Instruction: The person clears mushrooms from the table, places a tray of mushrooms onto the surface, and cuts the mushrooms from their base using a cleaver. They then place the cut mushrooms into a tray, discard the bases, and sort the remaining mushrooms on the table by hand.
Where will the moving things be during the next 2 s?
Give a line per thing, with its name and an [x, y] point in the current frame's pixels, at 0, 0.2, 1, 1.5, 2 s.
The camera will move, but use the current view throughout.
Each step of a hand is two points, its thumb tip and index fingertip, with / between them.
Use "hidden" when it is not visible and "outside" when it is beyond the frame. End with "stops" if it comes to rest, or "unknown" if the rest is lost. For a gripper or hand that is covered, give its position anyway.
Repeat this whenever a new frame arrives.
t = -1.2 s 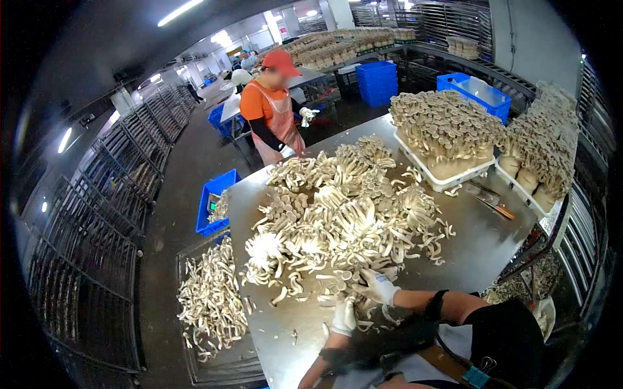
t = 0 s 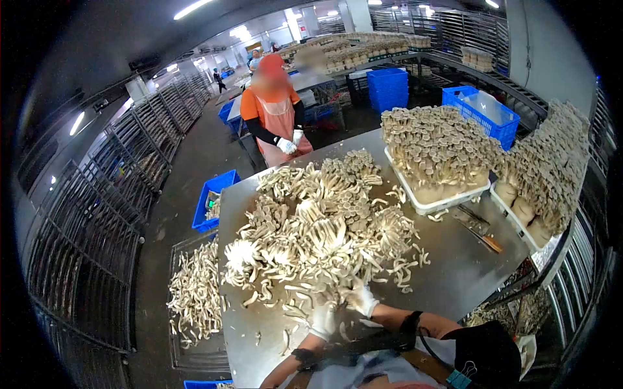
handful of loose mushrooms: [338, 297] [348, 289] [342, 293] stops
left hand: [337, 300]/[335, 294] [349, 304]/[351, 297] [344, 304]/[348, 294] [345, 304]/[352, 295] [342, 300]/[345, 293]
right hand: [335, 291]/[340, 273] [355, 286]/[347, 277] [342, 286]/[343, 260] [349, 286]/[346, 274] [338, 289]/[337, 282]

